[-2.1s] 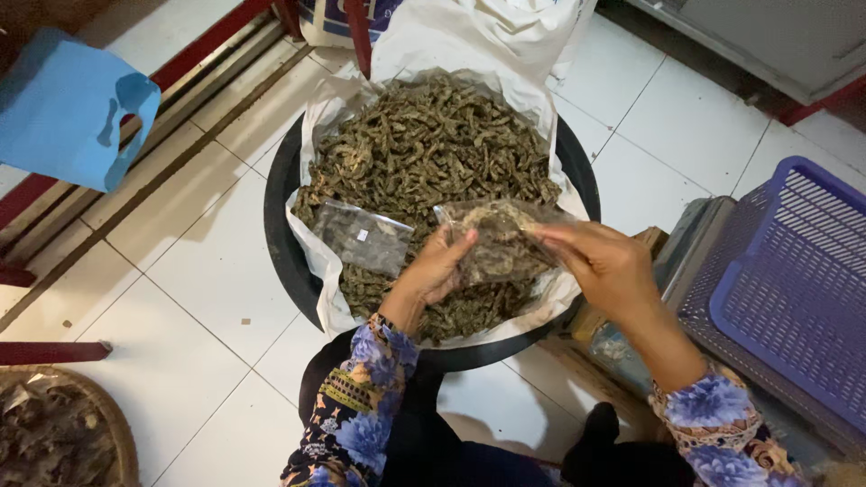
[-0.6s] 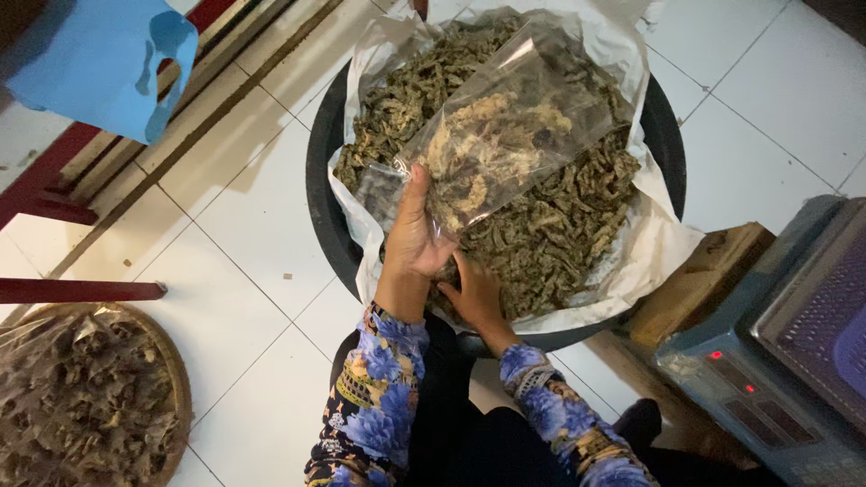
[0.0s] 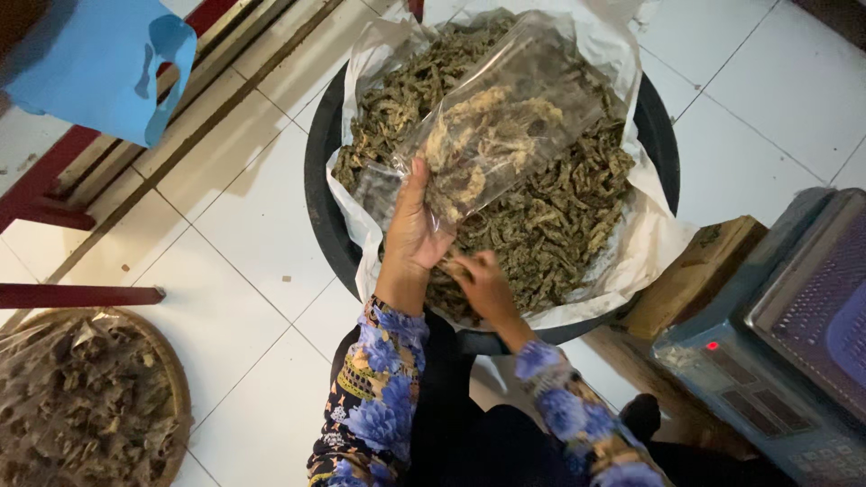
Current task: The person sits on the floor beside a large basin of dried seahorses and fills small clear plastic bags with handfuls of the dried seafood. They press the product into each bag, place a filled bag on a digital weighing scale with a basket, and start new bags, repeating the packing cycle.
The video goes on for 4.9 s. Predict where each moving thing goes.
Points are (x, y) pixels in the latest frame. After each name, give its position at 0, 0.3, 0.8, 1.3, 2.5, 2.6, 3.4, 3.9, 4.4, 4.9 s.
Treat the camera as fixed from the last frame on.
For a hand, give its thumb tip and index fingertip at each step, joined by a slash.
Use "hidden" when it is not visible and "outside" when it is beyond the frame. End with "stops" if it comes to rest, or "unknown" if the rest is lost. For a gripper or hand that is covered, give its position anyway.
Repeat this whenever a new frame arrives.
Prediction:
filled clear plastic bag of dried seafood: (498, 127) (510, 125) (547, 180) (545, 195) (572, 230) (571, 232) (590, 251) (583, 329) (621, 319) (554, 226)
bunch of long dried seahorses: (456, 268) (531, 268) (799, 208) (764, 204) (661, 253) (652, 251) hidden hidden hidden hidden
left hand: (415, 160)/(446, 143) (431, 159)/(455, 143) (482, 181)/(499, 166) (492, 193)/(505, 168) (519, 215)/(539, 189) (520, 219)/(536, 192) (542, 225)/(556, 214) (587, 315)/(585, 342) (564, 307)/(599, 312) (524, 263)/(536, 192)
right hand: (451, 271)/(451, 252) (533, 277)/(534, 260) (857, 278)/outside (838, 263)/(841, 237) (743, 259)/(730, 240) (721, 259)/(711, 242) (667, 256)/(669, 232) (650, 320)/(585, 314) (670, 299)/(643, 254) (600, 174)/(589, 134)

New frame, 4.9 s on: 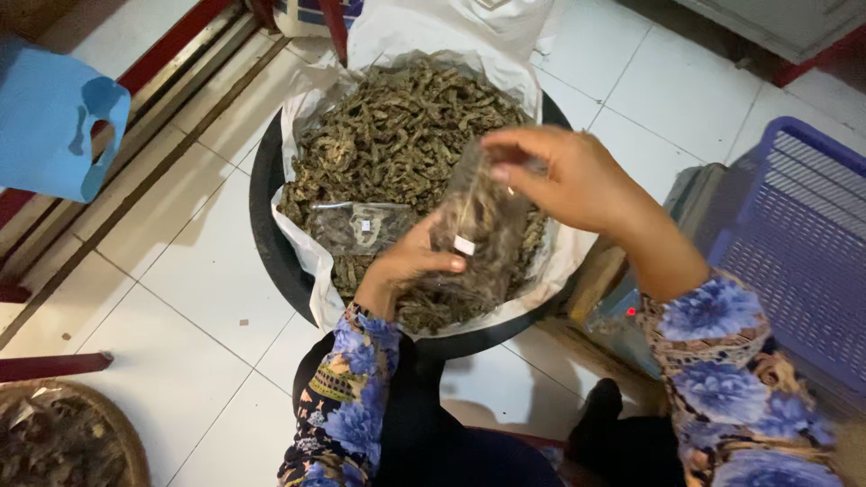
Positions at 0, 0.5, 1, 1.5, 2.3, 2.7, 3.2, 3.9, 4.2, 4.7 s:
filled clear plastic bag of dried seafood: (480, 226) (414, 168) (435, 175) (524, 255) (524, 298) (528, 302) (504, 349) (819, 304) outside (796, 323)
thin dried seahorse: hidden hidden (460, 290) (633, 229) hidden hidden hidden hidden hidden hidden
left hand: (463, 265)/(467, 202) (424, 233)/(409, 192) (435, 233)/(424, 184) (484, 308)/(502, 261) (489, 328)/(510, 282) (492, 333)/(517, 288) (493, 356)/(529, 310) (747, 296)/(771, 238) (813, 290)/(819, 256) (733, 297)/(772, 289)
right hand: (502, 174)/(489, 142) (441, 286)/(444, 278) (463, 295)/(464, 284) (692, 245)/(685, 229) (573, 271)/(583, 260) (578, 265)/(587, 268) (555, 333)/(534, 314) outside outside (849, 452)/(844, 444)

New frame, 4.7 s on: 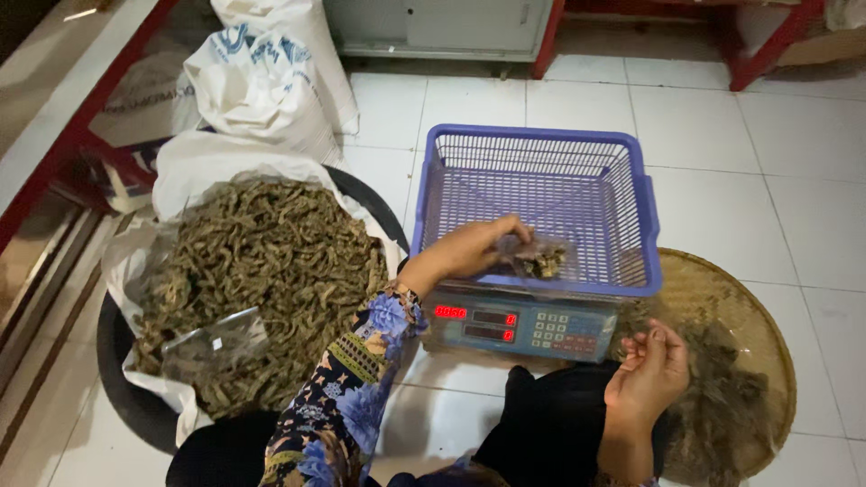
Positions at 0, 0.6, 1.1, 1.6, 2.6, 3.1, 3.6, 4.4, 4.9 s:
left hand: (507, 257)/(523, 239) (285, 267)/(273, 240) (168, 317)/(159, 314) (137, 342)/(146, 338) (164, 331)/(175, 326) (180, 299)/(195, 298) (198, 305)/(207, 303) (168, 328)/(174, 326) (172, 334)/(179, 329)
right hand: (661, 332)/(654, 327) (674, 337)/(669, 334) (408, 456)/(403, 437) (364, 386)/(365, 381) (404, 396)/(411, 391) (374, 412)/(372, 406) (469, 368)/(470, 364) (385, 433)/(386, 425) (382, 412)/(371, 400)

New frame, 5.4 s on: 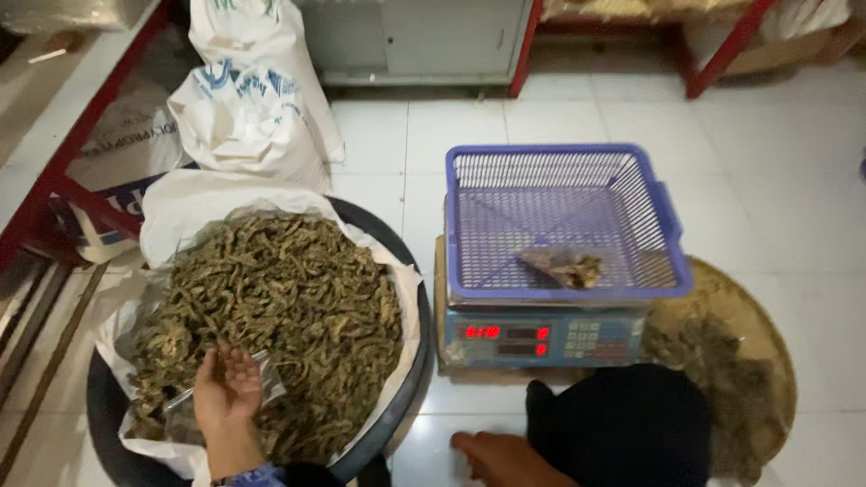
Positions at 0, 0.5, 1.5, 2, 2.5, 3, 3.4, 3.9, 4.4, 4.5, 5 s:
filled clear plastic bag of dried seafood: (563, 268) (563, 268) (563, 268) (563, 268) (563, 268) (563, 268) (569, 267) (678, 249) (777, 374) (756, 353) (685, 336)
clear plastic bag with white label: (233, 392) (233, 392) (233, 392) (233, 392) (233, 392) (233, 392) (233, 392) (219, 397) (237, 374) (252, 373) (343, 397)
left hand: (204, 347)/(214, 341) (215, 346)/(227, 347) (210, 357)/(219, 354) (210, 359)/(218, 355) (208, 361)/(218, 361) (317, 387)/(294, 370) (308, 394)/(280, 377) (266, 390)/(241, 378) (236, 371)/(223, 379) (238, 376)/(232, 384) (311, 411)/(303, 409)
right hand: (477, 465)/(460, 442) (622, 291)/(618, 279) (601, 286)/(603, 283) (646, 311)/(636, 313) (686, 342)/(678, 339) (677, 306)/(695, 299) (605, 258)/(620, 244) (779, 231)/(775, 234) (853, 351)/(856, 357) (798, 330)/(800, 336) (684, 331)/(681, 337)

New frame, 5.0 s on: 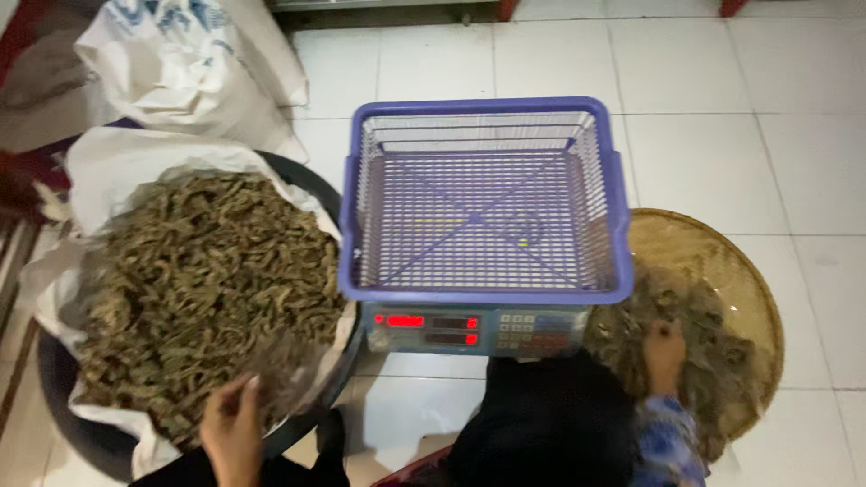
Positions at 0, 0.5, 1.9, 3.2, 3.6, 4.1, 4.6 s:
clear plastic bag with white label: (277, 372) (271, 343) (291, 401) (304, 361) (312, 370) (282, 397) (275, 411)
left hand: (252, 382)/(246, 379) (267, 314)/(269, 310) (340, 345)/(369, 338) (373, 393)/(367, 393) (391, 424)/(381, 407) (276, 343)/(296, 331) (257, 355)/(279, 323)
right hand: (658, 304)/(656, 309) (668, 323)/(674, 312) (314, 341)/(304, 331) (371, 340)/(369, 305) (369, 340)/(362, 313) (334, 403)/(317, 376) (323, 405)/(300, 375)

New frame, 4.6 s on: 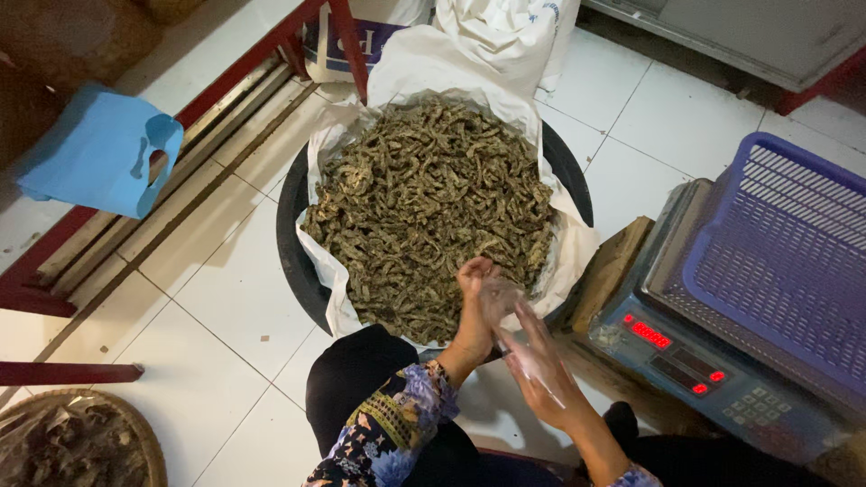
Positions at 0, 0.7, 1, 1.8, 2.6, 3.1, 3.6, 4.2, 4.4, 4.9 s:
clear plastic bag with white label: (522, 341) (490, 306) (482, 304) (381, 253) (368, 241) (375, 237) (365, 241) (356, 237) (359, 238) (390, 234)
pale dried seahorse: hidden hidden hidden hidden (464, 243) (411, 219) (411, 241) hidden hidden hidden
left hand: (477, 281)/(484, 264) (479, 264)/(463, 239) (468, 258)/(448, 245) (291, 206)/(343, 195) (277, 227)/(340, 209) (284, 224)/(345, 210) (265, 227)/(327, 207) (257, 231)/(317, 212) (260, 232)/(317, 216) (291, 216)/(342, 198)
right hand: (508, 357)/(502, 319) (485, 320)/(472, 282) (479, 331)/(467, 293) (468, 276)/(463, 271) (472, 256)/(475, 239) (436, 245)/(432, 225) (447, 234)/(452, 222) (405, 272)/(395, 256) (414, 278)/(410, 270) (507, 288)/(516, 274)

